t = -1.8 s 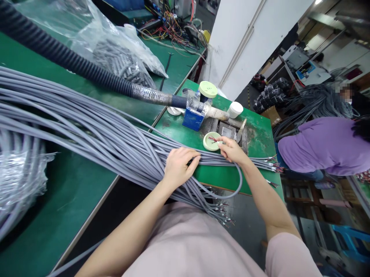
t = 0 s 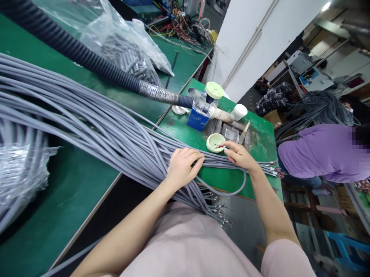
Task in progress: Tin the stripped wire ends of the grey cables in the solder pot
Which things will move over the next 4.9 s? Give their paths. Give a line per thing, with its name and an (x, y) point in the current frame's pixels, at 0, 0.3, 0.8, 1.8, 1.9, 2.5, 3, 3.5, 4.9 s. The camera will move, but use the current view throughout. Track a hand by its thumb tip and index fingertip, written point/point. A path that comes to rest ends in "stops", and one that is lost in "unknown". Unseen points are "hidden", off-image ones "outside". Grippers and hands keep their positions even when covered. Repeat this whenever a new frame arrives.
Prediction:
grey cable with stripped wire ends: (238, 191) (238, 190) (242, 185) (239, 183) (239, 183) (249, 201) (233, 230) (233, 235) (220, 239)
left hand: (203, 159)/(204, 158) (203, 158)/(205, 158) (203, 159)/(204, 158) (203, 158)/(205, 158) (203, 158)/(205, 158) (202, 160)/(205, 158) (237, 187)/(238, 183) (238, 195)/(239, 200) (228, 195)/(229, 203)
right hand: (225, 150)/(219, 147) (222, 149)/(217, 146) (238, 141)/(235, 136) (236, 141)/(234, 138) (236, 141)/(234, 138) (251, 152)/(249, 146) (238, 191)/(242, 174) (242, 191)/(237, 185) (234, 184)/(230, 186)

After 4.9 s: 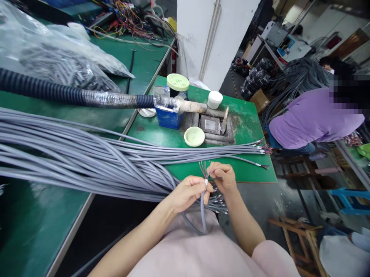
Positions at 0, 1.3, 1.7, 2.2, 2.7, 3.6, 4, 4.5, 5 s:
grey cable with stripped wire ends: (204, 229) (225, 177) (220, 180) (219, 179) (223, 149) (228, 198) (218, 224) (215, 226) (211, 233)
left hand: (206, 185)/(212, 192) (173, 158)/(176, 154) (174, 157)/(177, 154) (174, 157)/(177, 154) (173, 157)/(175, 153) (180, 161)/(183, 156) (216, 173)/(221, 180) (223, 184)/(223, 193) (221, 183)/(217, 195)
right hand: (215, 172)/(213, 175) (213, 131)/(208, 128) (197, 135)/(195, 133) (198, 132)/(196, 130) (218, 114)/(217, 114) (224, 152)/(216, 144) (225, 200)/(213, 198) (220, 198)/(220, 202) (217, 197)/(212, 205)

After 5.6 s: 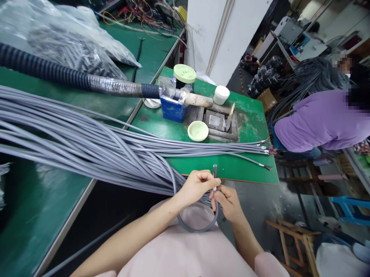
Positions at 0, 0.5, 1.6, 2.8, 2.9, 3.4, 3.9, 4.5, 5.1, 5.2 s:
left hand: (220, 180)/(215, 190) (219, 179)/(211, 186) (217, 175)/(207, 185) (211, 172)/(210, 179) (211, 172)/(210, 179) (212, 174)/(210, 176) (212, 173)/(210, 176) (208, 176)/(207, 175) (213, 173)/(209, 172) (213, 172)/(209, 172)

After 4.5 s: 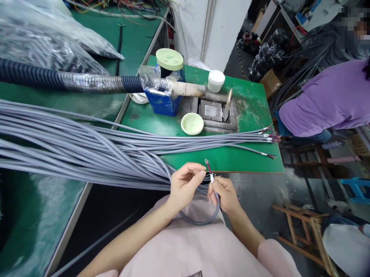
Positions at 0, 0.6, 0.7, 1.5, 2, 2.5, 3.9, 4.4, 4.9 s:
grey cable with stripped wire ends: (208, 221) (208, 221) (208, 221) (208, 219) (208, 218) (210, 212) (214, 182) (221, 168) (223, 168)
left hand: (204, 171)/(203, 170) (210, 168)/(206, 167) (210, 167)/(206, 167) (201, 167)/(198, 167) (207, 167)/(205, 167) (208, 170)/(207, 171) (198, 155)/(198, 156) (173, 146)/(176, 144) (174, 147)/(177, 145)
right hand: (213, 182)/(210, 194) (213, 181)/(209, 193) (213, 181)/(209, 193) (211, 182)/(209, 194) (210, 182)/(209, 194) (214, 173)/(208, 180) (201, 147)/(199, 150) (191, 119)/(197, 127) (191, 121)/(196, 128)

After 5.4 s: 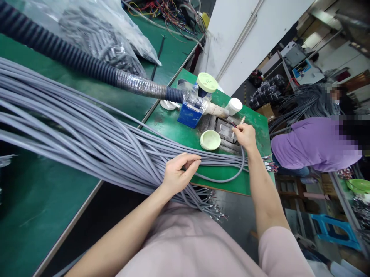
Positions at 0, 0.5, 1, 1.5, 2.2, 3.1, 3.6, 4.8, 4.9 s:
grey cable with stripped wire ends: (234, 178) (231, 176) (241, 185) (246, 164) hidden hidden hidden hidden hidden
grey cable with stripped wire ends: hidden hidden hidden hidden (226, 204) (230, 225) (227, 221) (232, 233) (233, 231)
left hand: (198, 162)/(200, 160) (198, 161)/(200, 160) (200, 163)/(203, 161) (215, 168)/(216, 166) (229, 190)/(228, 188) (228, 182)/(226, 175) (228, 180)/(223, 176) (232, 195)/(235, 194) (234, 189)/(232, 190)
right hand: (234, 128)/(235, 134) (231, 130)/(231, 134) (261, 142)/(257, 145) (241, 213)/(234, 212) (225, 209)/(216, 198) (224, 202)/(216, 205) (220, 201)/(213, 206) (235, 187)/(223, 185) (234, 187)/(226, 183)

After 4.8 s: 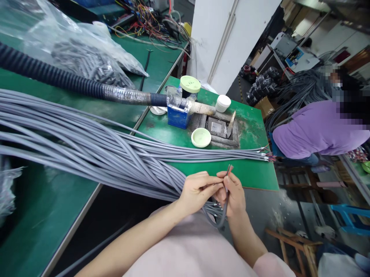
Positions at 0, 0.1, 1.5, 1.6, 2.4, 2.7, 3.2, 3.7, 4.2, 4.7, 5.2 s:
grey cable with stripped wire ends: (223, 219) (223, 218) (228, 179) (227, 179) (232, 165) (231, 165) (233, 171) (235, 205) (234, 205) (224, 210) (216, 219)
left hand: (221, 184)/(224, 183) (221, 178)/(221, 180) (201, 167)/(201, 168) (201, 167)/(201, 168) (201, 168)/(201, 169) (201, 168)/(202, 168) (200, 168)/(201, 168) (228, 168)/(227, 165) (225, 168)/(226, 169) (224, 182)/(228, 183) (220, 196)/(223, 199)
right hand: (223, 176)/(214, 177) (223, 177)/(216, 175) (203, 135)/(206, 138) (202, 136)/(206, 139) (223, 126)/(225, 130) (223, 126)/(224, 130) (226, 127)/(228, 134) (230, 161)/(231, 173) (233, 176)/(232, 164) (228, 177)/(223, 170) (240, 160)/(237, 168)

